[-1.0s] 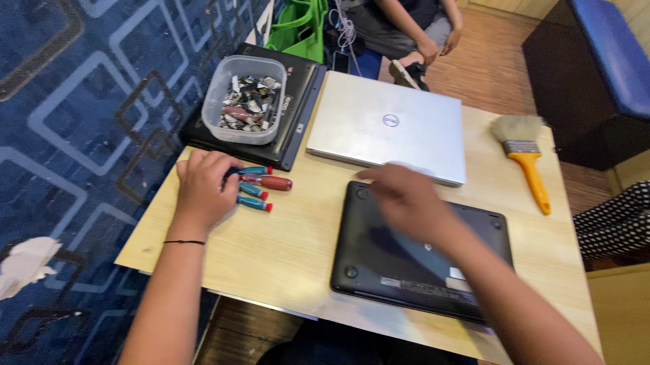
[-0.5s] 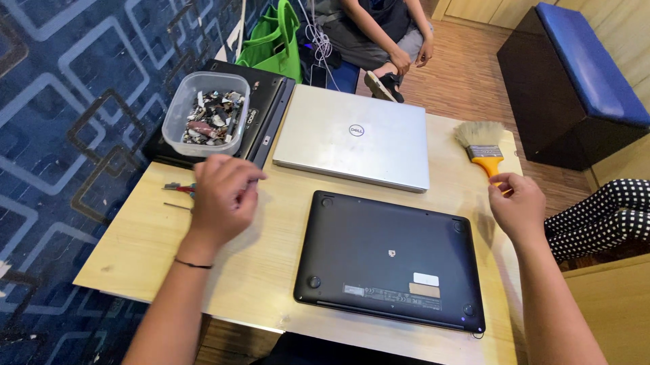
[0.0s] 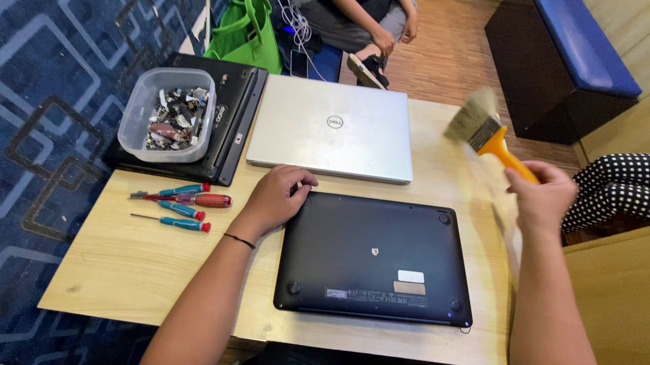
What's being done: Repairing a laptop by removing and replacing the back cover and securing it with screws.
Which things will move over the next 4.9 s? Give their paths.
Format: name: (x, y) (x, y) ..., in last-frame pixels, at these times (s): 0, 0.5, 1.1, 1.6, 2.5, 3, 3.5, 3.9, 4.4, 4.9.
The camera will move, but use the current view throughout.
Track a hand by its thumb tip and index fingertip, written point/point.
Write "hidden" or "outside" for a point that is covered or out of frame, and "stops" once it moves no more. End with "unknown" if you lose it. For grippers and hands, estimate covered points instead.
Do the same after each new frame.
paintbrush with orange handle: (494, 143) (388, 161) (362, 100) (339, 72) (420, 172) (309, 239) (478, 230) (359, 185) (381, 170) (341, 176)
left hand: (306, 188)/(316, 187) (307, 185)/(313, 185) (282, 171)/(291, 162) (263, 165)/(265, 137) (317, 190)/(318, 174) (324, 194)/(332, 168) (323, 194)/(330, 169) (318, 186)/(331, 167) (310, 184)/(333, 168) (287, 178)/(317, 162)
right hand: (506, 169)/(519, 164) (398, 152)/(404, 149) (367, 84)/(372, 87) (340, 51)/(350, 56) (432, 131)/(435, 138) (334, 205)/(337, 212) (476, 183)/(482, 189) (381, 186)/(380, 182) (373, 171)/(377, 175) (370, 179)/(362, 171)

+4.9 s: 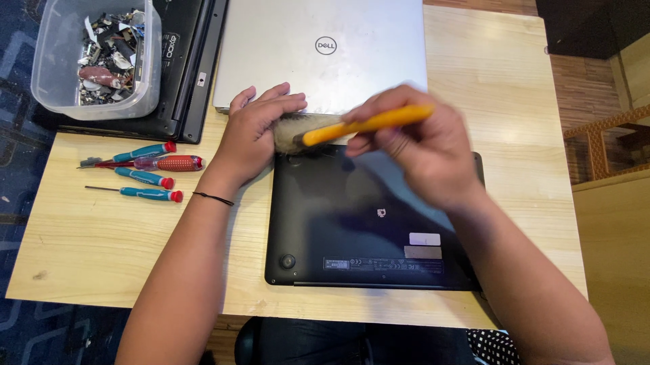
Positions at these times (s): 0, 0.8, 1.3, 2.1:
paintbrush with orange handle: (330, 133) (543, 96) (497, 77) (490, 87)
left hand: (270, 127)/(306, 105) (282, 120)/(297, 104) (143, 88)/(163, 79) (160, 93)/(144, 90)
right hand: (376, 128)/(364, 118) (563, 37)/(567, 32) (552, 75)/(567, 76) (529, 74)/(527, 77)

